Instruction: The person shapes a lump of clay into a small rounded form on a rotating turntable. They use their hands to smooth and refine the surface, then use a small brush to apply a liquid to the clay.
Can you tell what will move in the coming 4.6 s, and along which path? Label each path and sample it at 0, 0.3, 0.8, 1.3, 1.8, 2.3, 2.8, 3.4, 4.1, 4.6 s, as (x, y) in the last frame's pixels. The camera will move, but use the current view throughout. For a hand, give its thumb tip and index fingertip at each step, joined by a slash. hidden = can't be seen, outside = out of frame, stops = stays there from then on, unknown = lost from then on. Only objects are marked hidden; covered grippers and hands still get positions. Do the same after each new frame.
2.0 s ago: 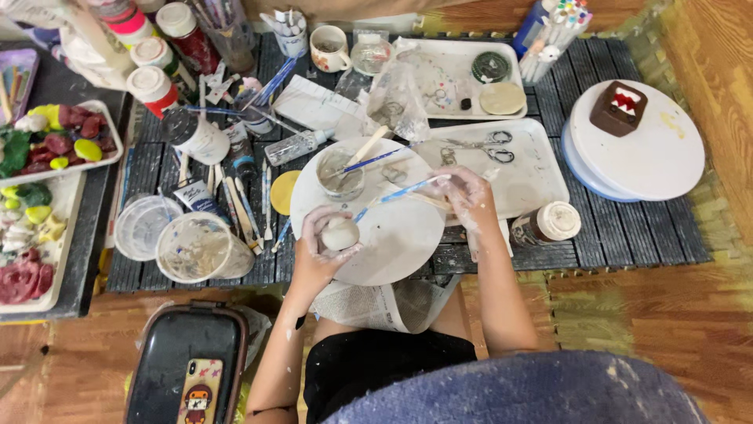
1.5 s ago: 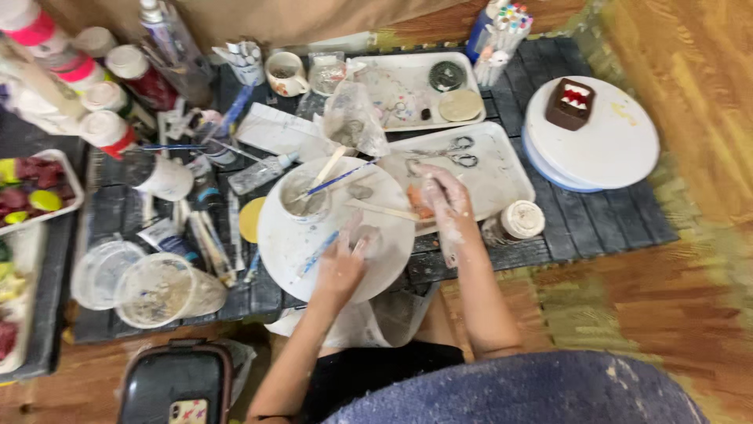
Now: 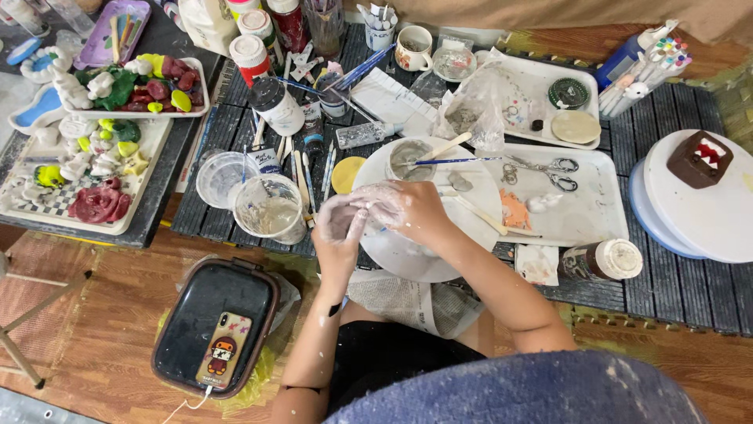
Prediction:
left hand: (363, 214)/(353, 197) (367, 214)/(364, 203) (372, 208)/(374, 203) (402, 220)/(397, 218) (450, 213)/(442, 207) (457, 219)/(460, 209) (468, 218)/(472, 205) (462, 212)/(469, 202) (481, 230)/(488, 209) (478, 222)/(491, 216)
right hand: (371, 207)/(361, 193) (375, 210)/(360, 184) (382, 206)/(372, 186) (487, 188)/(478, 179) (484, 208)/(489, 199) (478, 221)/(485, 216) (486, 220)/(492, 215) (489, 223)/(490, 216) (498, 222)/(501, 218) (493, 228)/(493, 230)

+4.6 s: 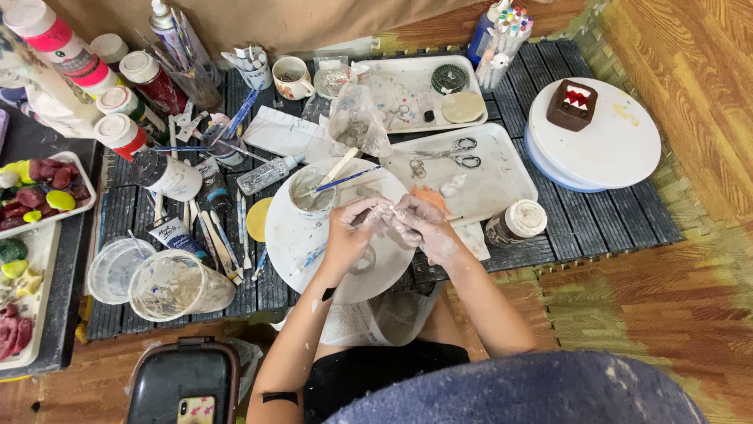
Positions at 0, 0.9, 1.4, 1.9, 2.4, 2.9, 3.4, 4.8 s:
blue sculpting tool with rounded white tip: hidden hidden (378, 212) (167, 239) (134, 249) (135, 249) (115, 224) (433, 230)
clay-stained plastic cup: (178, 286) (178, 286) (178, 286) (205, 267) (212, 251) (207, 255) stops
left hand: (382, 211)/(391, 202) (389, 235)/(395, 232) (288, 233)/(302, 226) (237, 283)/(188, 285) (247, 262)/(201, 263) (240, 268)/(187, 270) (185, 293)/(154, 290) (377, 263)/(360, 226)
right hand: (402, 212)/(403, 213) (401, 231)/(392, 233) (409, 215)/(405, 211) (204, 192)/(198, 194) (126, 232)/(126, 222) (123, 235)/(126, 226) (119, 196)/(122, 192) (436, 276)/(444, 258)

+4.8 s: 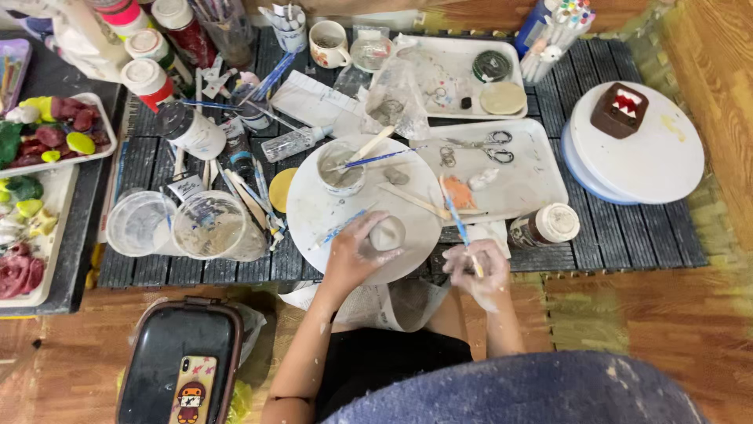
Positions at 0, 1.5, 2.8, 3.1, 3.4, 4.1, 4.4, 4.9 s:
blue sculpting tool with rounded white tip: (459, 226) (421, 204) (421, 201) (421, 202) (424, 200) (414, 214) (411, 212) (421, 201)
left hand: (399, 255)/(385, 215) (403, 257)/(406, 215) (398, 258)/(405, 219) (405, 255)/(403, 219) (400, 255)/(401, 219) (400, 255)/(399, 220) (400, 259)/(398, 225) (397, 246)/(393, 217)
right hand: (457, 274)/(467, 257) (401, 239)/(428, 240) (398, 243)/(411, 229) (400, 241)/(408, 228) (397, 242)/(419, 234) (392, 253)/(412, 252) (391, 253)/(412, 252) (390, 239)/(410, 236)

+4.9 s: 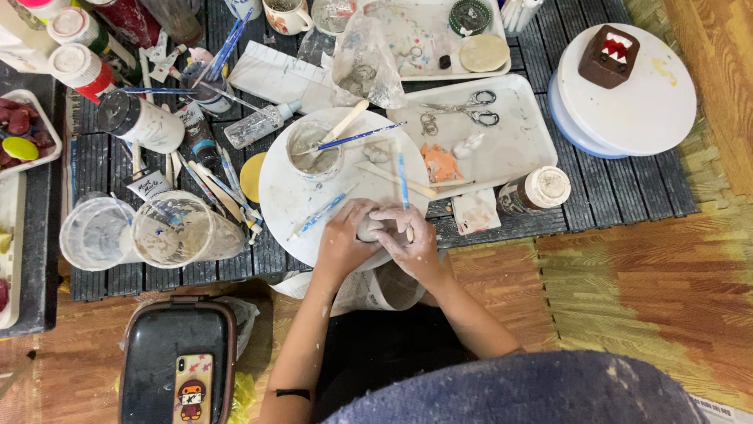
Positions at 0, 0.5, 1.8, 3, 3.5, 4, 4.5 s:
gray clay ball: (371, 227) (368, 222) (367, 227) (381, 213) stops
blue sculpting tool with rounded white tip: (404, 188) (414, 182) (414, 196) (470, 219) (440, 196) (443, 214) (440, 218)
left hand: (383, 238)/(376, 208) (386, 232)/(366, 197) (377, 243)/(371, 206) (402, 225)/(382, 193) (403, 224)/(383, 191) stops
right hand: (375, 233)/(396, 228) (393, 226)/(415, 231) (376, 237)/(406, 242) (496, 230)/(486, 220) (441, 198)/(434, 190) (421, 210)/(421, 202) (407, 218)/(414, 212)

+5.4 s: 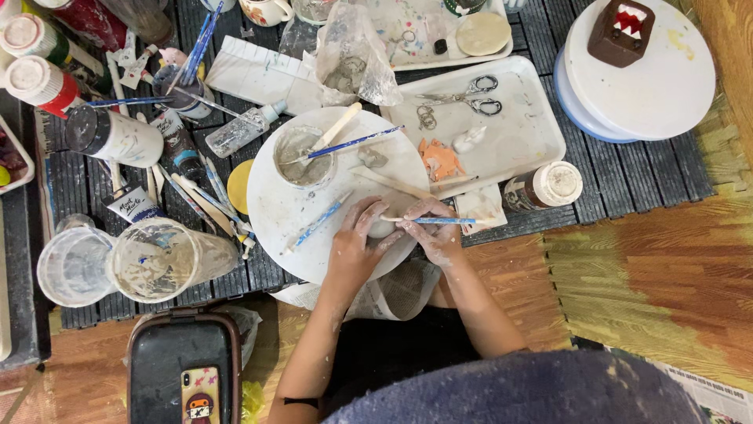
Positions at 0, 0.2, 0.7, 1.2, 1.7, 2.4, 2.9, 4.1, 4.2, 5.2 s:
blue sculpting tool with rounded white tip: (440, 220) (441, 221) (443, 222) (444, 224) (446, 223) (463, 231) (438, 237) (435, 247) (434, 247) (428, 267)
left hand: (401, 234)/(386, 203) (401, 236)/(386, 203) (403, 236)/(387, 202) (403, 236)/(387, 201) (403, 234)/(387, 200) (402, 235)/(378, 198) (401, 242)/(388, 210) (397, 248)/(391, 216) stops
right hand: (404, 224)/(412, 218) (405, 223)/(414, 218) (407, 223)/(416, 220) (409, 222)/(416, 219) (410, 222)/(416, 218) (426, 211)/(424, 201) (398, 225)/(408, 215) (399, 227)/(417, 223) (400, 226)/(417, 223) (403, 235)/(416, 242)

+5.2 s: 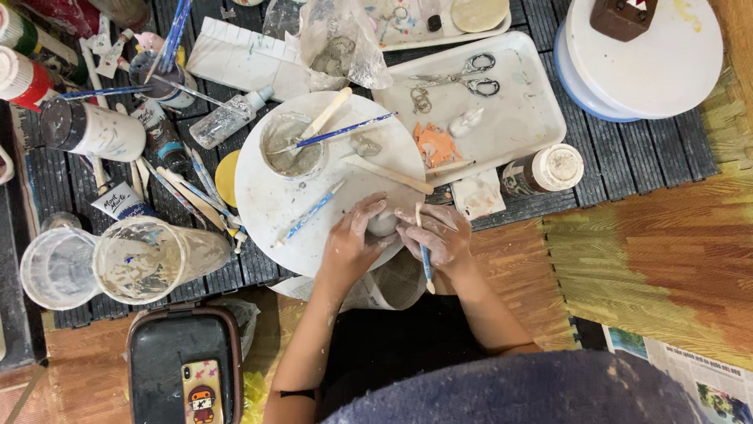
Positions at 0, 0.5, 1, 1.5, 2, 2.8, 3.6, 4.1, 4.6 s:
gray clay ball: (381, 221) (382, 220) (383, 218) (385, 219) (386, 222) (365, 227) stops
blue sculpting tool with rounded white tip: (425, 254) (431, 245) (439, 227) (430, 230) (427, 233) (412, 248) stops
left hand: (393, 239)/(381, 203) (395, 237)/(381, 203) (391, 235)/(384, 201) (395, 236)/(381, 200) (391, 241)/(387, 203) (359, 241)/(352, 224) (355, 249)/(347, 233) (355, 241)/(347, 231) (359, 243)/(351, 226)
right hand: (399, 222)/(412, 230) (399, 222)/(414, 221) (401, 214)/(412, 205) (390, 223)/(402, 198) (389, 222)/(402, 201) (372, 249)/(386, 227) (368, 252)/(382, 237) stops

